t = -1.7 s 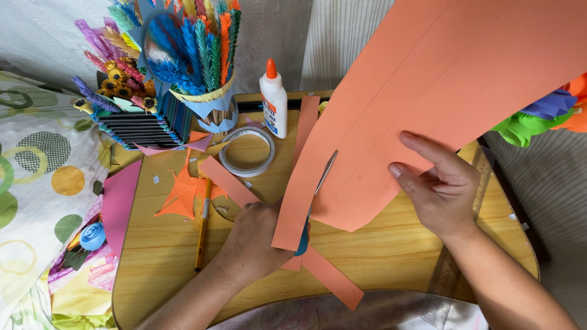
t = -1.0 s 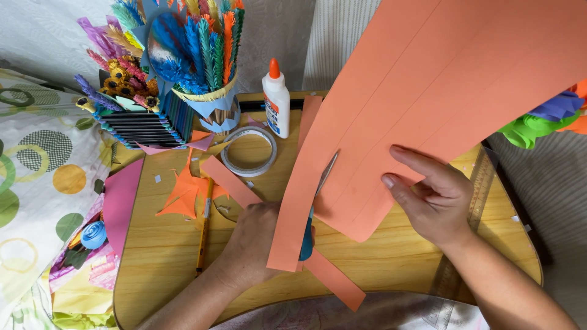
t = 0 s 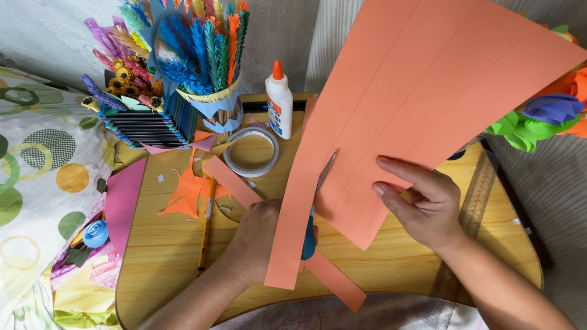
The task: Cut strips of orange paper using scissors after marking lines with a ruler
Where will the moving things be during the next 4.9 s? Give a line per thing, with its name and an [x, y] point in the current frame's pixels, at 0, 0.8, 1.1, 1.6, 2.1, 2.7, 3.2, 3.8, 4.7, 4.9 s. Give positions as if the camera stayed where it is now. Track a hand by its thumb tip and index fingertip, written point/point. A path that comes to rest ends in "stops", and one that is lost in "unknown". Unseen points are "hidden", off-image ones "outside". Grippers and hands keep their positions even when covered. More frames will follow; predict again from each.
blue-handled scissors: [313, 209] [317, 209] [318, 205] [335, 204] [336, 203] [336, 205] [333, 204] stops
orange paper sheet with ruled lines: [404, 115] [396, 118] [375, 141] [414, 114] [415, 115] [417, 117] [391, 142] [393, 138] [377, 152] [379, 151]
left hand: [309, 233]/[294, 235] [294, 251]/[297, 248] [312, 226]/[307, 221] [335, 216]/[327, 222] [334, 226]/[318, 237] [319, 229]/[327, 232] [319, 234]/[324, 236] [320, 233]/[326, 237] [319, 232]/[324, 239] [319, 232]/[329, 236]
right hand: [380, 187]/[384, 165] [386, 184]/[395, 160] [379, 192]/[391, 151] [400, 178]/[437, 130] [404, 182]/[438, 133] [408, 178]/[442, 138] [395, 189]/[413, 147] [397, 187]/[418, 145] [386, 193]/[401, 154] [387, 193]/[403, 154]

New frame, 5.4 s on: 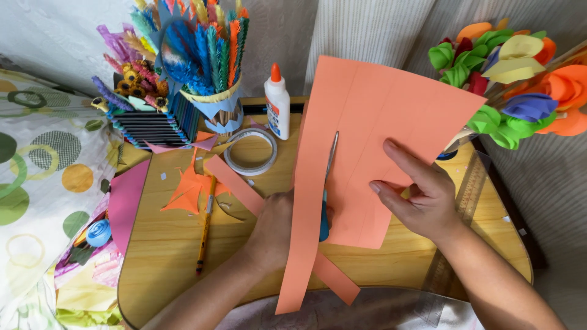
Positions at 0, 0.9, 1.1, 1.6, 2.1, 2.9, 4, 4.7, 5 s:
blue-handled scissors: [326, 188] [347, 155] [345, 155] [342, 153] [340, 150] [339, 142] [339, 132] [338, 111] [306, 143]
orange paper sheet with ruled lines: [369, 147] [395, 127] [390, 128] [380, 138] [372, 142] [371, 141] [368, 145] [367, 151] [366, 151]
left hand: [318, 218]/[322, 220] [332, 186]/[334, 189] [332, 184]/[330, 185] [338, 176]/[323, 183] [345, 177]/[324, 182] [337, 168]/[326, 168] [339, 156]/[331, 152] [334, 152]/[322, 154] [328, 147]/[318, 148]
right hand: [378, 185]/[392, 149] [392, 167]/[419, 125] [390, 169]/[415, 125] [380, 173]/[400, 130] [376, 175]/[393, 134] [373, 175]/[388, 135] [369, 176]/[382, 135] [365, 179]/[371, 138] [362, 171]/[367, 135]

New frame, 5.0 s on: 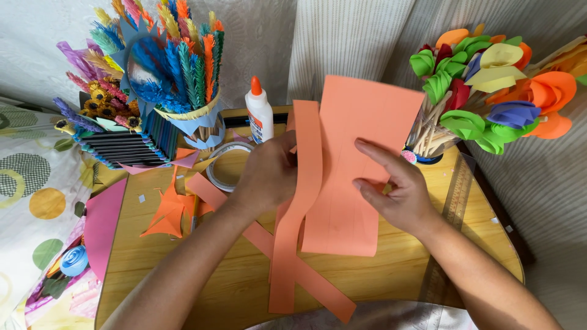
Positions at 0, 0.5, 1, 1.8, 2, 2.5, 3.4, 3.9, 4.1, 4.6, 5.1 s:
blue-handled scissors: [293, 158] [265, 145] [276, 179] [310, 204] [308, 203] [308, 203] [310, 204] [308, 204] [309, 210] [309, 210] [309, 217]
orange paper sheet with ruled lines: [356, 163] [425, 109] [466, 89] [465, 100] [460, 100] [461, 100] [460, 100] [458, 101] [451, 103] [450, 102] [446, 102]
orange paper strip: [297, 206] [296, 191] stops
left hand: [316, 161]/[306, 162] [254, 174]/[246, 163] [252, 216]/[278, 168] [290, 240]/[312, 202] [290, 241]/[310, 201] [290, 240]/[310, 201] [297, 235]/[303, 219] [286, 236]/[300, 219] [294, 237]/[299, 227] [295, 235]/[295, 229] [293, 237]/[288, 233]
right hand: [353, 183]/[356, 147] [399, 152]/[418, 117] [433, 143]/[488, 97] [435, 142]/[500, 104] [435, 141]/[501, 103] [437, 142]/[501, 104] [439, 141]/[502, 103] [435, 144]/[498, 104] [419, 151]/[476, 113] [423, 150]/[480, 111] [416, 155]/[472, 114]

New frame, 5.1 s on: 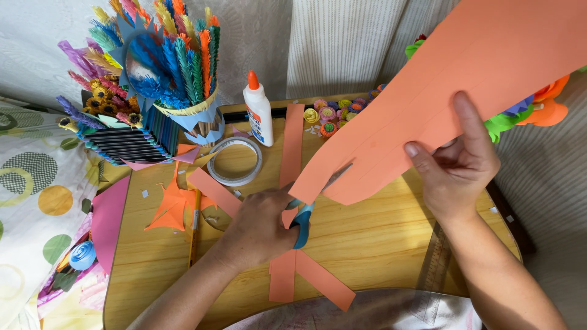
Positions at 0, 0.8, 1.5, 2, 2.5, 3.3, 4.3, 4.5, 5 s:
blue-handled scissors: [307, 206] [310, 220] [317, 213] [316, 220] [319, 213] [321, 219] [322, 213] [322, 213] [323, 221]
orange paper sheet with ruled lines: [440, 90] [432, 89] [422, 93] [425, 94] [419, 95] [412, 99] [400, 107] [397, 110] [405, 112]
left hand: [292, 226]/[287, 221] [297, 228]/[302, 219] [304, 226]/[309, 221] [300, 227]/[303, 224] [308, 225]/[308, 223] [318, 225]/[307, 228] [317, 225]/[305, 229] [309, 230]/[311, 232] [306, 236]/[315, 237]
right hand: [412, 143]/[466, 100] [402, 152]/[449, 109] [385, 163]/[422, 117] [388, 161]/[423, 117] [381, 167]/[412, 126] [376, 171]/[407, 131] [372, 181]/[392, 145] [371, 181]/[392, 145] [384, 174]/[402, 140]

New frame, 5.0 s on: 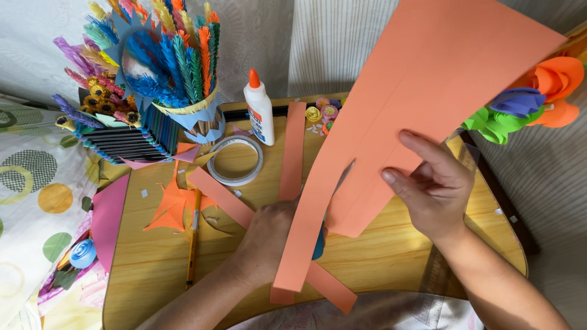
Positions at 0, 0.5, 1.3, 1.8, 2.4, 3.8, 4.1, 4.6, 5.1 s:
blue-handled scissors: [324, 220] [325, 216] [327, 218] [323, 213] [325, 210] [323, 204] [322, 207] [318, 203] [318, 200]
orange paper sheet with ruled lines: [408, 110] [390, 124] [400, 120] [374, 138] [377, 137] [361, 157] [356, 162] [348, 166] [347, 166]
left hand: [307, 236]/[315, 237] [317, 230]/[309, 232] [308, 233]/[317, 236] [314, 230]/[310, 231] [306, 233]/[316, 232] [302, 228]/[315, 227] [305, 231]/[315, 229] [300, 232]/[309, 230] [302, 227]/[309, 226]
right hand: [386, 173]/[405, 139] [373, 186]/[390, 143] [378, 180]/[398, 143] [358, 193]/[372, 152] [359, 192]/[373, 153] [366, 186]/[382, 142] [361, 189]/[374, 144] [354, 194]/[364, 149] [353, 191]/[363, 147]

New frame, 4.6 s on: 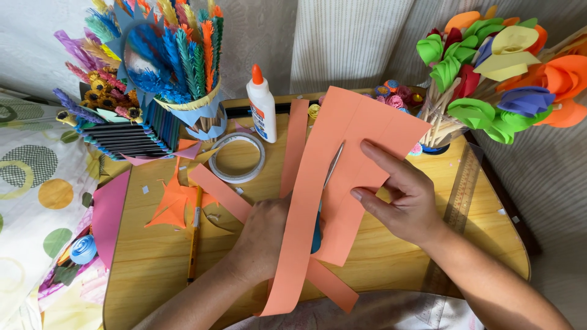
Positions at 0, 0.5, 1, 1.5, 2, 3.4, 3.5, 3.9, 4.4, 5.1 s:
blue-handled scissors: [320, 202] [320, 199] [337, 177] [338, 169] [340, 158] [339, 152] [339, 152] [292, 146] [250, 142] [261, 161]
orange paper sheet with ruled lines: [351, 165] [350, 165] [363, 159] [362, 157] [360, 160] [358, 159] [358, 160] [360, 155] [372, 126] [436, 85]
orange paper strip: hidden hidden hidden hidden hidden hidden [316, 182] [303, 197] [288, 202] [288, 202]
left hand: [301, 231]/[311, 229] [304, 226]/[311, 225] [335, 209]/[316, 203] [334, 196]/[320, 195] [339, 185]/[327, 188] [344, 173]/[330, 171] [341, 171]/[327, 170] [288, 165]/[282, 162] [212, 155]/[208, 171] [283, 192]/[269, 144]
right hand: [357, 193]/[368, 148] [356, 190]/[366, 146] [364, 180]/[380, 134] [368, 177]/[388, 122] [361, 179]/[381, 121] [356, 175]/[373, 118] [356, 172]/[371, 117] [360, 158]/[359, 129] [368, 161]/[387, 104] [370, 159]/[387, 122]

